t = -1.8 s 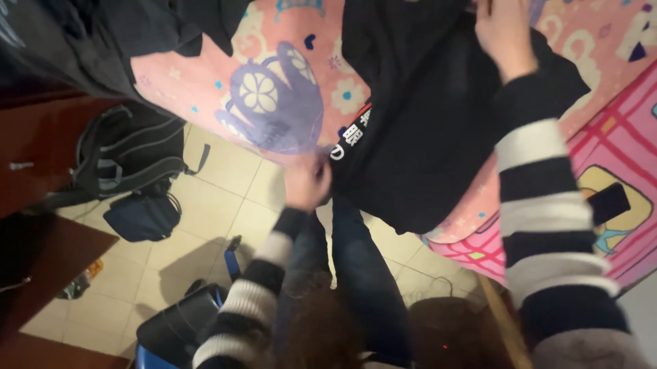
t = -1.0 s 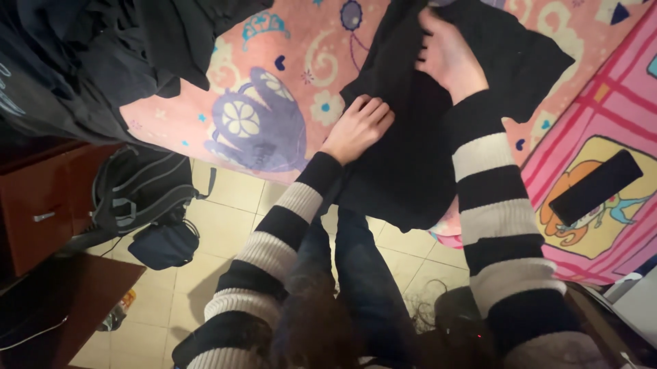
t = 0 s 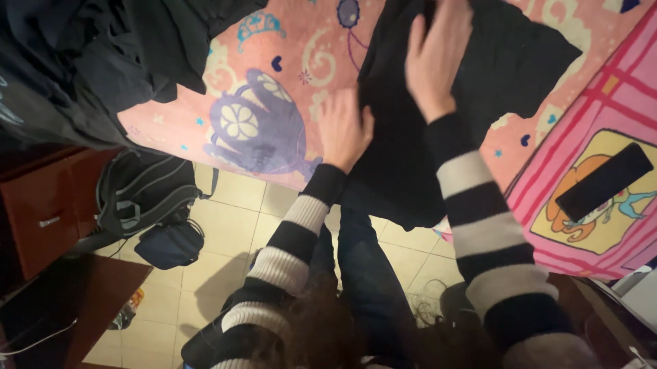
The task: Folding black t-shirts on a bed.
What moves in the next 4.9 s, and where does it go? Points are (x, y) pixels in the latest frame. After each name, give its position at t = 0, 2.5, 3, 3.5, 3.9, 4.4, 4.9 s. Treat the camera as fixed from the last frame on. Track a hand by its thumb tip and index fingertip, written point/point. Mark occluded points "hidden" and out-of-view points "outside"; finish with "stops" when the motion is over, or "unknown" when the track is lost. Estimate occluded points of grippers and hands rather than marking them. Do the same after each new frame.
black t-shirt with anime face print and Japanese lettering: (423, 111) (402, 108) (383, 108) (387, 119) (389, 127) (399, 122) (392, 119)
left hand: (367, 110)/(355, 85) (401, 226)/(392, 231) (354, 220)/(348, 221) (377, 206)/(376, 195) (424, 120)/(419, 117) (400, 134)/(383, 121) (398, 127)/(380, 120)

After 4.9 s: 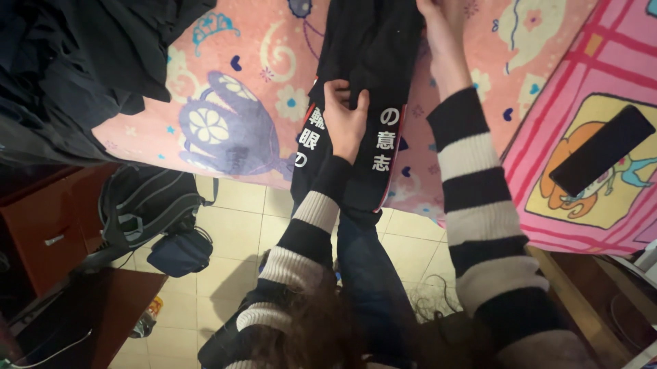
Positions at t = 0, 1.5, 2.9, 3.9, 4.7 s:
black t-shirt with anime face print and Japanese lettering: (364, 87) (364, 89) (353, 119) (353, 123) (362, 138)
left hand: (364, 90)/(346, 85) (277, 180)/(279, 161) (350, 222)/(340, 213) (328, 212)/(325, 210) (311, 218)/(298, 190)
right hand: outside (343, 219)/(342, 199) (355, 245)/(353, 246) (367, 229)/(365, 223) (388, 225)/(389, 216)

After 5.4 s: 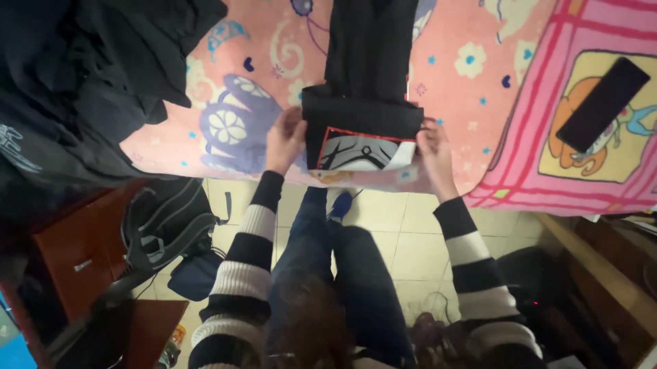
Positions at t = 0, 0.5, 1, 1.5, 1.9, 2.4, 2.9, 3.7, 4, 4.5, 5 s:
black t-shirt with anime face print and Japanese lettering: (364, 97) (356, 90) (353, 80) (360, 11) (349, 2) (351, 6) (344, 24) outside outside outside outside
left hand: (302, 119)/(298, 105) (308, 120)/(305, 114) (306, 143)/(320, 121) outside/(308, 2) (345, 0)/outside (340, 7)/outside (338, 74)/(342, 79) outside outside outside outside
right hand: (417, 132)/(420, 121) (398, 126)/(396, 117) (393, 142)/(379, 128) outside outside (373, 8)/outside (354, 3)/outside (445, 73)/(434, 74) outside outside outside

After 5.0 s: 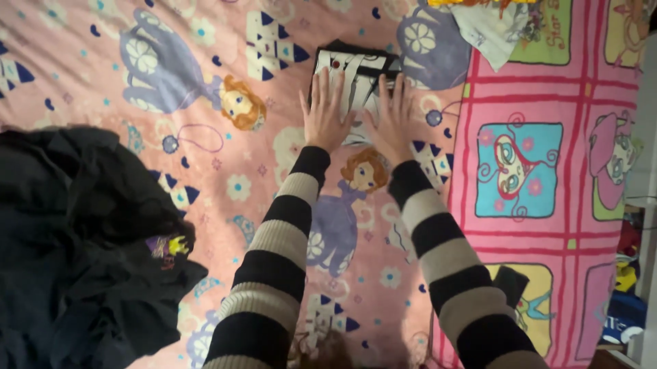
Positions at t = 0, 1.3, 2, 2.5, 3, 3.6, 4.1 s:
black t-shirt with anime face print and Japanese lettering: (354, 94) (345, 117) (342, 115) (339, 119) (321, 151) (318, 114) (318, 114)
left hand: (356, 111)/(340, 70) (340, 132)/(335, 105) (337, 130)/(333, 102) (336, 132)/(330, 103) (277, 268)/(260, 241) outside outside
right hand: (364, 110)/(385, 74) (342, 128)/(358, 101) (340, 128)/(356, 100) (337, 131)/(352, 102) (325, 160)/(335, 128) (169, 322)/(173, 304) (90, 239)/(93, 215)

